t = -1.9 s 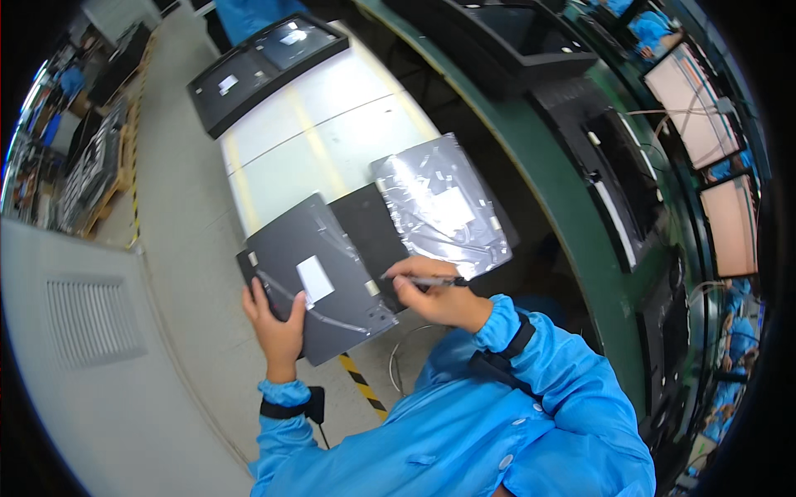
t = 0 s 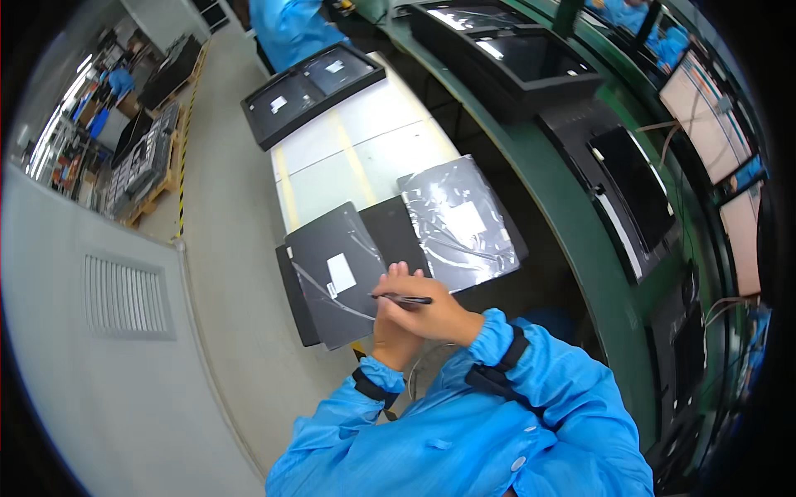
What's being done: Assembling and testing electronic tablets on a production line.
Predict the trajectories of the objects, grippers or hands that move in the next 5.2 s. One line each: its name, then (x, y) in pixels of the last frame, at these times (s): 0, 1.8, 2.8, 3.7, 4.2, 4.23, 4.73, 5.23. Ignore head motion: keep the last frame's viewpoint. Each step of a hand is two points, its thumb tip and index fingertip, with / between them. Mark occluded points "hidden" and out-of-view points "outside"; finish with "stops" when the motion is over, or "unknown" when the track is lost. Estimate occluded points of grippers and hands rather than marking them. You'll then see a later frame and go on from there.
black pen: (404, 299) hidden hidden (644, 297) stops
gray tablet in protective film: (338, 273) hidden hidden (324, 169) stops
black foam tray: (393, 236) hidden hidden (372, 147) stops
black foam tray: hidden hidden outside (634, 445) (421, 241) (422, 241) (471, 218) (471, 218)
black cable with black plug: hidden hidden hidden hidden hidden hidden (676, 250) (662, 236)
left hand: (423, 301)/(417, 270) (458, 186)/(451, 171) (632, 347)/(630, 335) (632, 386)/(644, 309) (323, 278)/(288, 265) (327, 280)/(289, 265) (541, 249)/(552, 211) (612, 227)/(634, 188)
right hand: (392, 306)/(387, 293) (635, 329)/(651, 315) outside outside (506, 250)/(513, 239) (500, 259)/(513, 244) (656, 297)/(663, 286) (651, 241)/(658, 239)

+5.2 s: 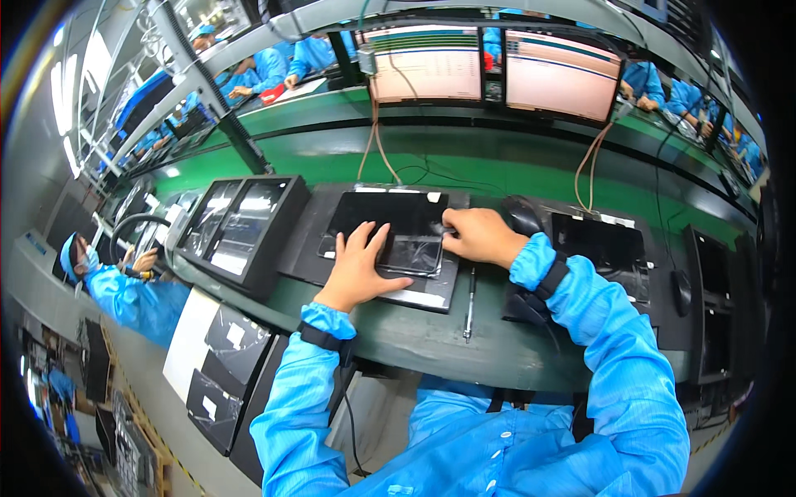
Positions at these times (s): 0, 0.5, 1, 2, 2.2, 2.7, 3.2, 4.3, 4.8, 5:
gray tablet with black screen: (388, 231) (248, 296) (291, 391) hidden hidden (287, 384) stops
gray tablet with black screen: (715, 342) (715, 342) (715, 342) (723, 339) (721, 327) (659, 334) (357, 339) (355, 301) (374, 235) (382, 227)
black cable with black plug: (445, 229) hidden hidden hidden hidden hidden (460, 237) (427, 301) hidden hidden
left hand: (401, 275)/(387, 227) (229, 337)/(229, 324) (266, 400)/(265, 389) (487, 337)/(493, 326) (478, 333)/(481, 320) (581, 424)/(582, 376) (356, 378)/(351, 352) (340, 337)/(341, 315) (368, 248)/(377, 244) (371, 244)/(390, 260)
right hand: (445, 241)/(452, 229) (497, 217)/(507, 192) (480, 229)/(492, 198) (686, 322)/(695, 307) (718, 284)/(721, 294) (678, 222)/(666, 239) (468, 237)/(464, 227) (433, 310)/(432, 300) (418, 289)/(428, 237) (423, 274)/(436, 230)

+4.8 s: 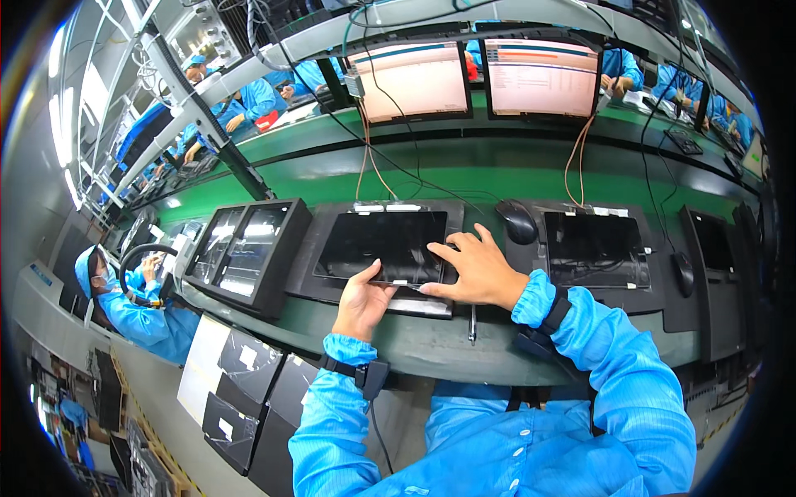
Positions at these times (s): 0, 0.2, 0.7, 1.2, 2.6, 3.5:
black foam tray: hidden hidden hidden hidden outside (637, 420)
left hand: (378, 259)/(386, 255) (381, 256)/(400, 270) (368, 279)/(338, 240) (372, 280)/(345, 252) (572, 339)/(568, 337) (568, 338)/(565, 335)
right hand: (428, 295)/(434, 245) (432, 280)/(442, 239) (422, 285)/(435, 251) (738, 299)/(748, 292) outside (615, 469)/(625, 466)

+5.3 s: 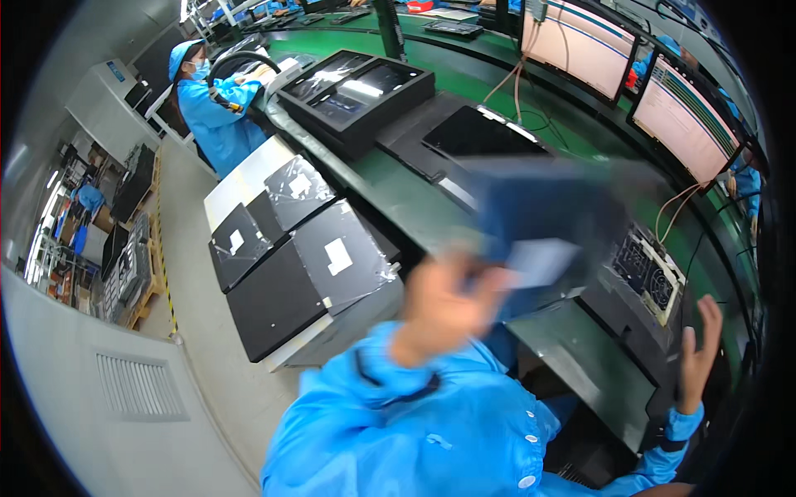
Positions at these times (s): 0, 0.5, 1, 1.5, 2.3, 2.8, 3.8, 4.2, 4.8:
gray tablet with black screen: (547, 236) (268, 319) (276, 311) (276, 311) (276, 311) (276, 311) (276, 311) hidden hidden
gray tablet with black screen: (714, 372) (714, 372) (714, 372) (714, 372) (710, 372) (731, 380) (538, 233) (513, 252) (512, 321)
black cable with white plug: (639, 348) (639, 348) (639, 348) (639, 348) (639, 348) (639, 348) (608, 316) (651, 334) (605, 338)
left hand: (503, 286)/(503, 271) (257, 316)/(254, 315) (520, 337)/(525, 331) (555, 350)/(560, 348) (554, 340)/(557, 338) (562, 353)/(579, 334) (506, 250)/(519, 241) (489, 274)/(493, 253) (465, 322)/(466, 305)
right hand: (687, 329)/(699, 302) (600, 340)/(606, 322) (671, 347)/(690, 338) (670, 365)/(684, 356) (708, 407)/(696, 409) unknown

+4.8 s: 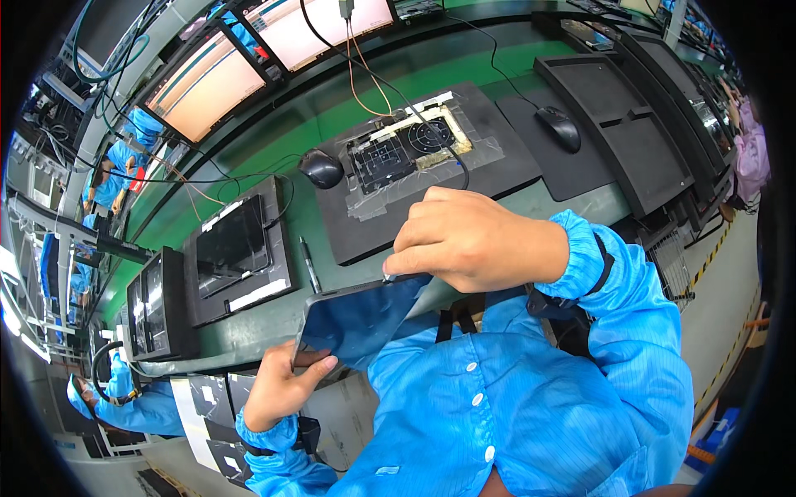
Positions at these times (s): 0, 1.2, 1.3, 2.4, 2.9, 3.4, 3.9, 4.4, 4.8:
gray tablet with black screen: (361, 321) (420, 153) stops
black foam tray: (616, 128) (616, 128) (616, 128) (646, 106) (693, 82) (685, 75) (685, 75) (685, 75) hidden
black foam tray holding two tablets: hidden hidden hidden (600, 21) (600, 21) (558, 26) (552, 16) (619, 120) (578, 125)
black cable with white plug: (389, 272) (487, 122) stops
left hand: (330, 365)/(322, 352) (402, 224)/(369, 175) (401, 224)/(368, 176) (385, 208)/(356, 176) (398, 235)/(381, 202) (446, 290)/(444, 289) (449, 281)/(449, 281) (444, 294)/(441, 297) (325, 373)/(321, 370)
right hand: (424, 269)/(398, 269) (482, 138)/(488, 132) (483, 149)/(488, 133) (646, 199)/(661, 190) (701, 120)/(707, 113) (519, 62)/(522, 54) (599, 70)/(595, 53) (683, 192)/(680, 172) (406, 254)/(381, 249)

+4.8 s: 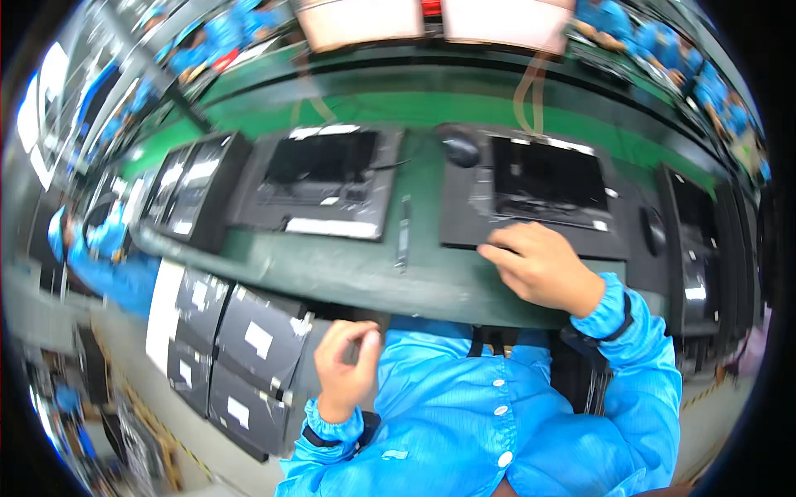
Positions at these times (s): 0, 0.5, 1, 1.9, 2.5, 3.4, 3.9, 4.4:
black pen: (403, 234) (348, 327) (287, 343) (257, 412) (304, 359) (393, 347) (402, 244) (403, 247)
gray tablet in protective film: (189, 375) (189, 375) (189, 375) (189, 375) (189, 375) (158, 348) stops
gray tablet in shiny film: (201, 299) (201, 299) (201, 299) (201, 299) (201, 299) (165, 284) stops
black foam tray: (193, 338) (193, 338) (193, 338) (193, 338) (193, 338) (165, 317) (161, 317) hidden
black foam tray: (249, 376) (249, 376) (249, 376) (249, 376) (249, 376) (200, 339) (193, 336) (193, 341)
gray tablet with black screen: (262, 338) (262, 338) (262, 338) (262, 338) (262, 338) (216, 309) (201, 303) (201, 307)
gray tablet with black screen: (247, 411) (247, 411) (247, 411) (247, 411) (247, 411) (204, 379) (191, 372) (191, 376)
left hand: (374, 338)/(372, 333) (309, 412)/(264, 390) (253, 426)/(230, 424) (254, 419)/(237, 420) (285, 402)/(245, 391) (241, 353)/(225, 332) (227, 330)/(214, 314) (419, 266)/(423, 239)
right hand: (512, 265)/(497, 250) (355, 328)/(355, 321) (279, 350)/(278, 345) (258, 419)/(255, 416) (295, 361)/(287, 354) (380, 350)/(375, 344) (417, 279)/(401, 256) (630, 297)/(642, 286)

